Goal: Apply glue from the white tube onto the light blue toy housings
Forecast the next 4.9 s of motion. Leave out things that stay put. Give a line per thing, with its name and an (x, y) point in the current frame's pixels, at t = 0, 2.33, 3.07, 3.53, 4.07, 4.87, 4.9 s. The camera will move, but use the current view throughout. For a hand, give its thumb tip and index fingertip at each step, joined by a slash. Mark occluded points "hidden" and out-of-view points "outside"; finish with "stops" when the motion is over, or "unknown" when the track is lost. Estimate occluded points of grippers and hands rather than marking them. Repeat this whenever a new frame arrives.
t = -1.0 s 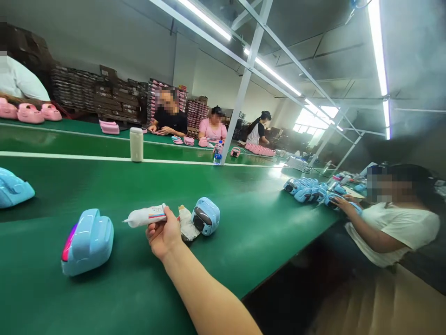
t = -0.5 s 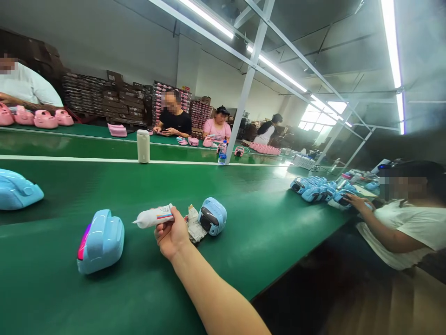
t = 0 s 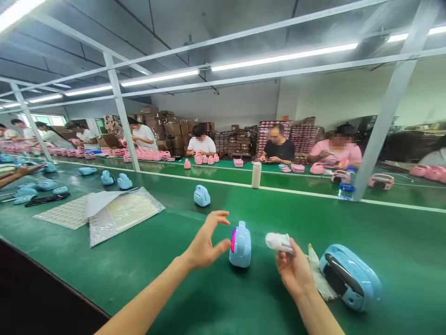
white glue tube: (279, 243) (273, 239) (268, 238) (275, 237) (280, 240) (294, 247) (294, 247)
light blue toy housing: (240, 246) (238, 230) (238, 231) (240, 233) (248, 239) (251, 252) (251, 252)
right hand: (289, 240)/(284, 238) (287, 235)/(276, 233) (283, 234)/(273, 232) (288, 232)/(276, 229) (292, 236)/(282, 232) (304, 237)/(300, 239) (304, 237)/(300, 239)

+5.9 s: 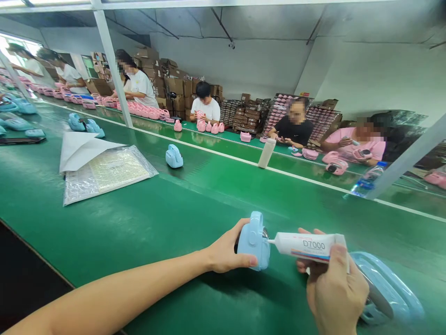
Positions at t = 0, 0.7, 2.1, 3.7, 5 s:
white glue tube: (309, 247) (309, 247) (299, 247) (294, 233) (298, 248)
light blue toy housing: (254, 243) (250, 238) (246, 228) (238, 222) (242, 231)
left hand: (257, 267)/(260, 227) (252, 256)/(255, 221) (246, 237)/(250, 218) (232, 204)/(253, 224) (231, 205)/(262, 236)
right hand: (336, 243)/(314, 237) (333, 242)/(313, 236) (327, 245)/(305, 236) (332, 231)/(298, 221) (323, 245)/(302, 236)

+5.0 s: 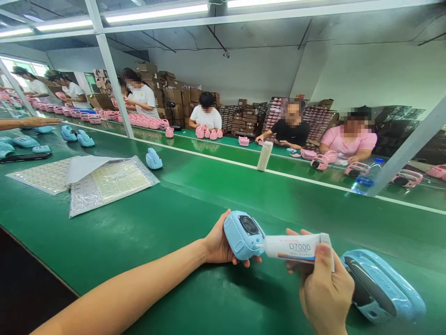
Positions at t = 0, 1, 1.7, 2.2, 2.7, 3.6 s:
left hand: (231, 209)/(263, 239) (230, 209)/(262, 240) (233, 213)/(260, 239) (236, 216)/(260, 245) (236, 214)/(261, 249) (233, 210)/(261, 252)

